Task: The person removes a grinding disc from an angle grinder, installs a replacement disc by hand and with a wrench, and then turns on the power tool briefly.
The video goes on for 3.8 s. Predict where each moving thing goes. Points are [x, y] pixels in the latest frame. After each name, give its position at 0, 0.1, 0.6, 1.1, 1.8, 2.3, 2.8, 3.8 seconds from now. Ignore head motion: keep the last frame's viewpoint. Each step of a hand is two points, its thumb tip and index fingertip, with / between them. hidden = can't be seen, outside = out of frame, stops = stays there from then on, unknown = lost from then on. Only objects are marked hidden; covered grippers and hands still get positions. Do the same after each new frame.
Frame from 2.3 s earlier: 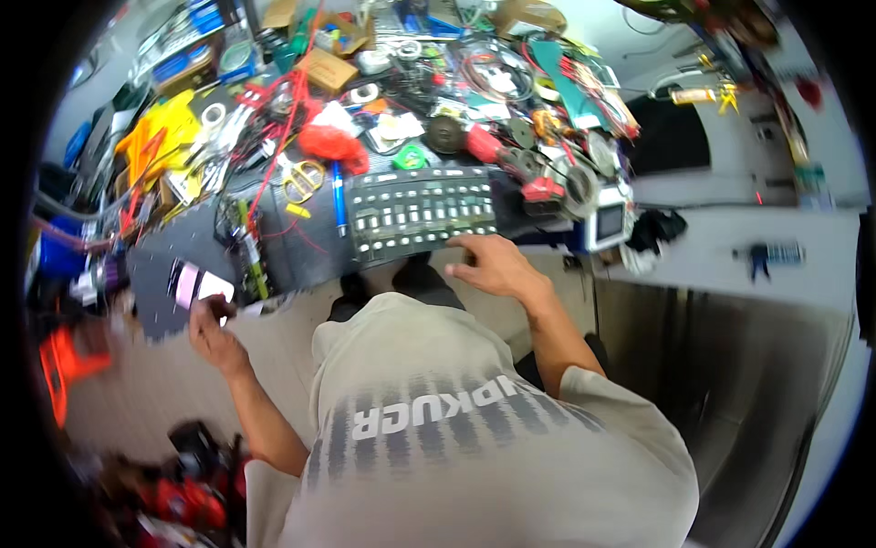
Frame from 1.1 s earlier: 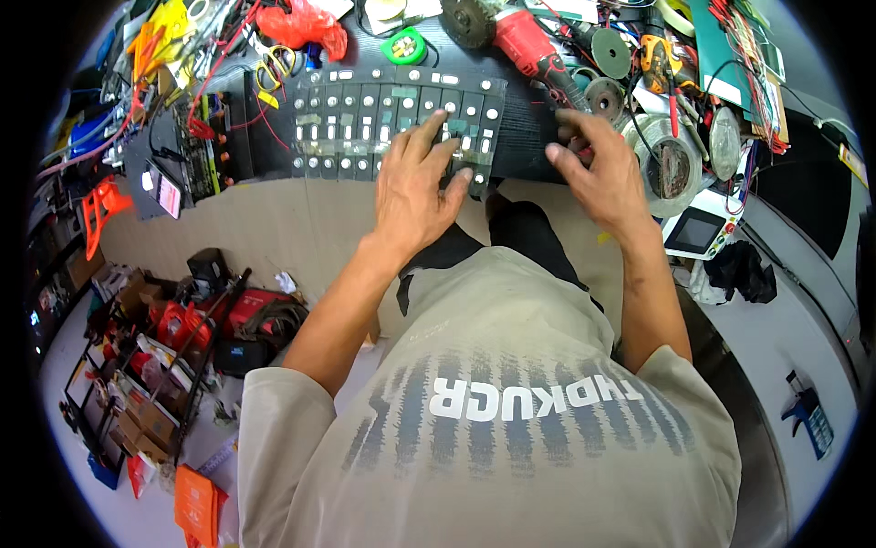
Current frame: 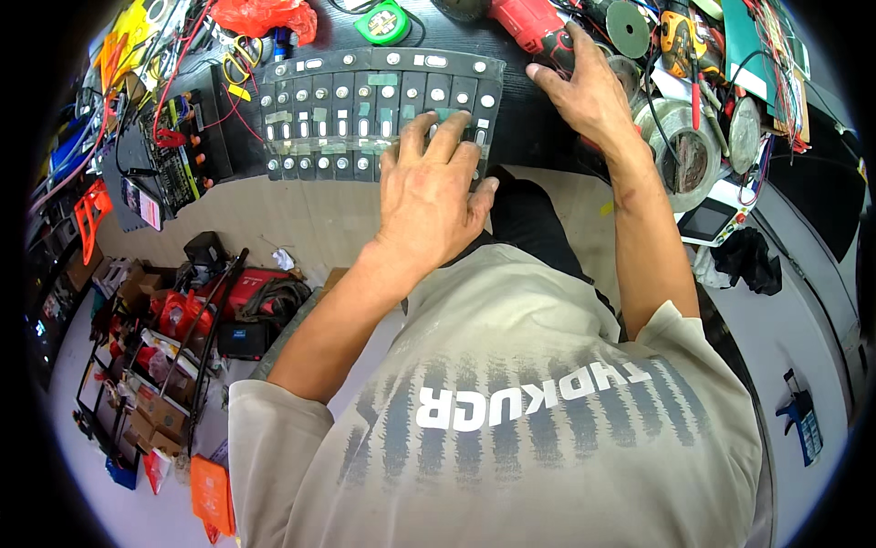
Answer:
red cordless angle grinder: [541, 33] [539, 35] [550, 34] [556, 43] [620, 108] [597, 143] [602, 157] [551, 243]
coarse-toothed saw blade: [463, 5] [463, 5] [464, 4] [465, 2] [526, 13] [505, 65] [549, 53] [546, 100]
left hand: [481, 186]/[470, 152] [484, 185]/[474, 151] [491, 180]/[474, 153] [496, 183]/[482, 149] [570, 206]/[556, 188] [623, 177]/[602, 163] [617, 204]/[598, 186] [529, 200]/[515, 228]
right hand: [532, 68]/[571, 26] [533, 66]/[569, 26] [537, 58]/[552, 48] [552, 61]/[555, 68] [597, 178]/[601, 136] [584, 210]/[605, 165] [561, 226]/[601, 185] [505, 267]/[551, 241]

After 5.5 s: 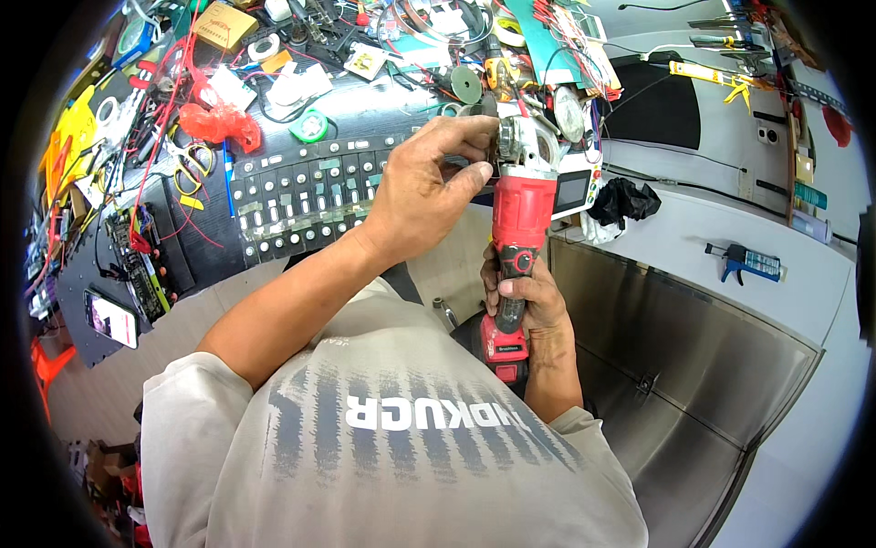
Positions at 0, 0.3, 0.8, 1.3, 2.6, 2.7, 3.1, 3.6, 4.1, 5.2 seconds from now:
red cordless angle grinder: [520, 226] [516, 232] [516, 244] [545, 265] [606, 246] [612, 244] [561, 161] [420, 185] [438, 240] [530, 174]
coarse-toothed saw blade: [493, 145] [485, 147] [490, 162] [573, 169] [669, 153] [675, 149] [593, 2] [393, 67] [433, 166] [584, 162]
metal flange nut: hidden hidden hidden hidden [672, 152] [678, 148] outside [393, 67] [436, 167] hidden
left hand: [483, 172]/[495, 125] [472, 160]/[476, 134] [481, 169]/[482, 145] [562, 202]/[583, 137] [591, 244]/[603, 200] [616, 237]/[629, 193] [595, 121]/[572, 70] [430, 155]/[386, 94] [443, 221]/[383, 158] [538, 184]/[533, 137]
right hand: [505, 287]/[489, 252] [496, 292]/[485, 257] [502, 304]/[484, 269] [539, 322]/[508, 287] [612, 309]/[562, 269] [618, 308]/[562, 267] [602, 208]/[504, 211] [454, 183]/[365, 196] [467, 202]/[435, 181] [600, 174]/[581, 124]

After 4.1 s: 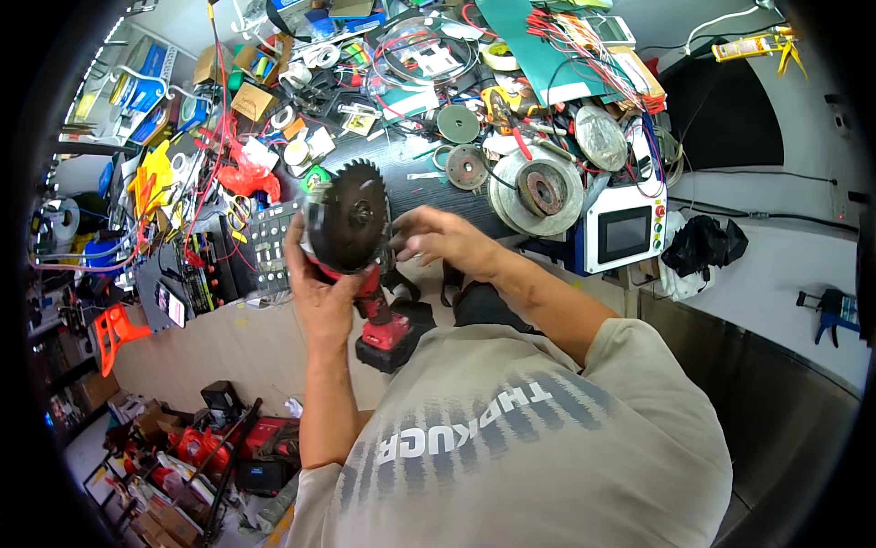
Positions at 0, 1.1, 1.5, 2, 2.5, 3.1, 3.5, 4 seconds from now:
red cordless angle grinder: [364, 285] [432, 212] [444, 195] [445, 186] [446, 201] [439, 203] [436, 204] [433, 209]
coarse-toothed saw blade: [357, 215] [479, 182] [488, 181] [490, 165] [503, 173] [497, 180] [484, 184] [484, 190]
left hand: [368, 266]/[310, 212] [467, 222]/[409, 169] [507, 242]/[415, 155] [502, 232]/[429, 143] [493, 249]/[429, 156] [492, 259]/[422, 166] [496, 248]/[419, 165] [495, 254]/[414, 175]
right hand: [407, 247]/[394, 228] [471, 193]/[492, 135] [480, 170]/[503, 123] [488, 156]/[506, 114] [542, 84]/[511, 143] [552, 74]/[514, 142] [502, 106]/[493, 157] [527, 95]/[494, 155]

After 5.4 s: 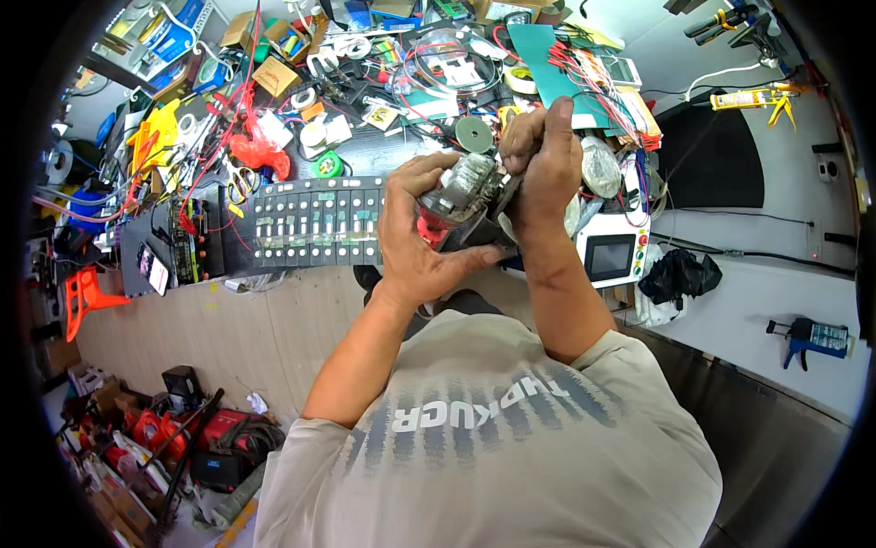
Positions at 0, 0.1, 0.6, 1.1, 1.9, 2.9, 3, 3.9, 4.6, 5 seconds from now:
red cordless angle grinder: [452, 205] [452, 205] [453, 208] [463, 203] [447, 190] [456, 160] [457, 158] [460, 175] [460, 169] [460, 165]
coarse-toothed saw blade: [509, 189] [505, 192] [515, 191] [526, 179] [509, 150] [513, 122] [513, 120] [516, 148] [512, 147] [513, 133]
left hand: [503, 257]/[441, 169] [503, 259]/[441, 170] [430, 184]/[437, 159] [449, 188]/[485, 160] [444, 171]/[472, 160] [442, 132]/[468, 131] [443, 131]/[468, 130] [444, 151]/[468, 149] [444, 144]/[470, 145] [447, 132]/[475, 136]
right hand: [571, 102]/[514, 146] [559, 119]/[510, 161] [572, 110]/[520, 161] [558, 73]/[520, 134] [555, 85]/[509, 133] [516, 31]/[499, 86] [518, 32]/[505, 87] [541, 62]/[515, 122] [520, 63]/[511, 112] [516, 55]/[512, 100]

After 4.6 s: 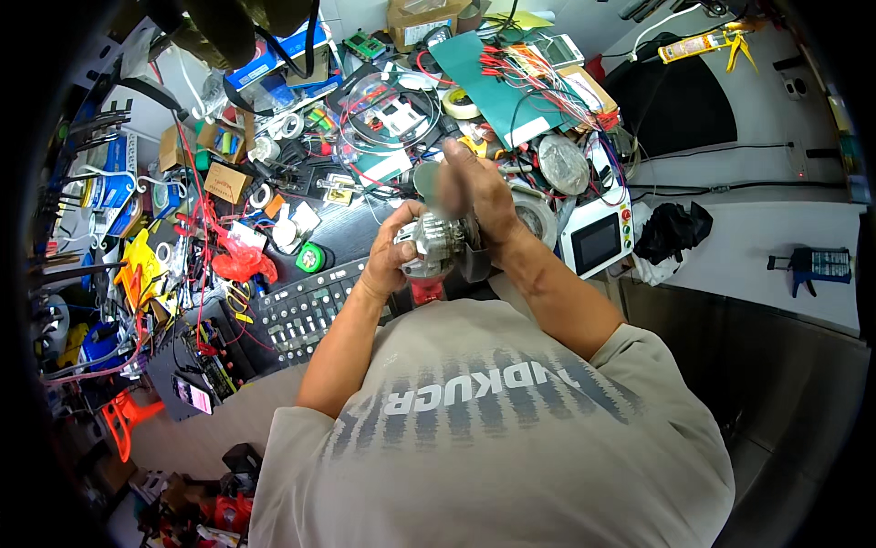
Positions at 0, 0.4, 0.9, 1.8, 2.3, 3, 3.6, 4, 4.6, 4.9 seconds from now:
red cordless angle grinder: [430, 255] [428, 250] [429, 253] [416, 248] [397, 250] [394, 255] [395, 263] stops
coarse-toothed saw blade: [469, 230] [464, 210] [475, 221] [472, 207] [513, 221] [491, 238] [430, 230] [413, 236] [401, 241] [394, 233]
metal flange nut: hidden hidden hidden hidden hidden hidden [438, 226] [417, 227] [409, 227] [408, 222]
left hand: [407, 247]/[432, 217] [405, 234]/[433, 206] [409, 237]/[436, 211] [388, 225]/[418, 199] [354, 225]/[390, 196] [351, 224]/[392, 194] [352, 241]/[391, 206] [352, 248]/[386, 213] [346, 255]/[378, 212] [338, 243]/[369, 210]
right hand: [451, 134]/[458, 192] [445, 128]/[455, 181] [458, 138]/[463, 190] [447, 157]/[438, 170] [445, 216]/[444, 194] [434, 216]/[435, 200] [431, 233]/[423, 211] [417, 234]/[409, 218] [406, 232]/[400, 217] [408, 232]/[400, 214]

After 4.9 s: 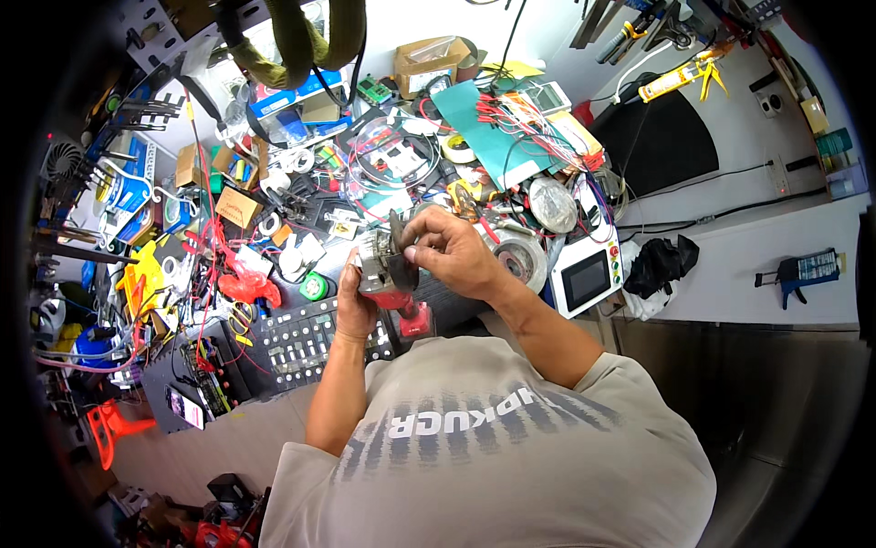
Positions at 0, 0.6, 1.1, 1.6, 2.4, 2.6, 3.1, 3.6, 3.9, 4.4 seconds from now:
red cordless angle grinder: [391, 290] [385, 298] [394, 310] [417, 364] [414, 380] [413, 383] [417, 376] stops
coarse-toothed saw blade: [401, 251] [353, 269] [349, 281] [412, 321] [432, 306] [427, 313] [424, 324] stops
rusty fine-rimmed cutting disc: hidden hidden hidden hidden [441, 250] [441, 250] [444, 261] [434, 265] [436, 280] [440, 291]
metal flange nut: [411, 248] [385, 255] [414, 249] hidden hidden hidden hidden hidden hidden hidden
left hand: [345, 266]/[374, 241] [335, 275]/[370, 246] [336, 272]/[377, 246] [355, 318]/[393, 297] [361, 354]/[391, 338] [365, 357]/[389, 341] [360, 347]/[400, 332] stops
right hand: [411, 257]/[404, 241] [388, 265]/[382, 247] [418, 246]/[406, 230] [418, 287]/[417, 288] [435, 271]/[439, 271] [433, 283]/[436, 279] [443, 250]/[433, 236] [434, 238]/[435, 240] [433, 247]/[424, 246] [436, 257]/[437, 259]

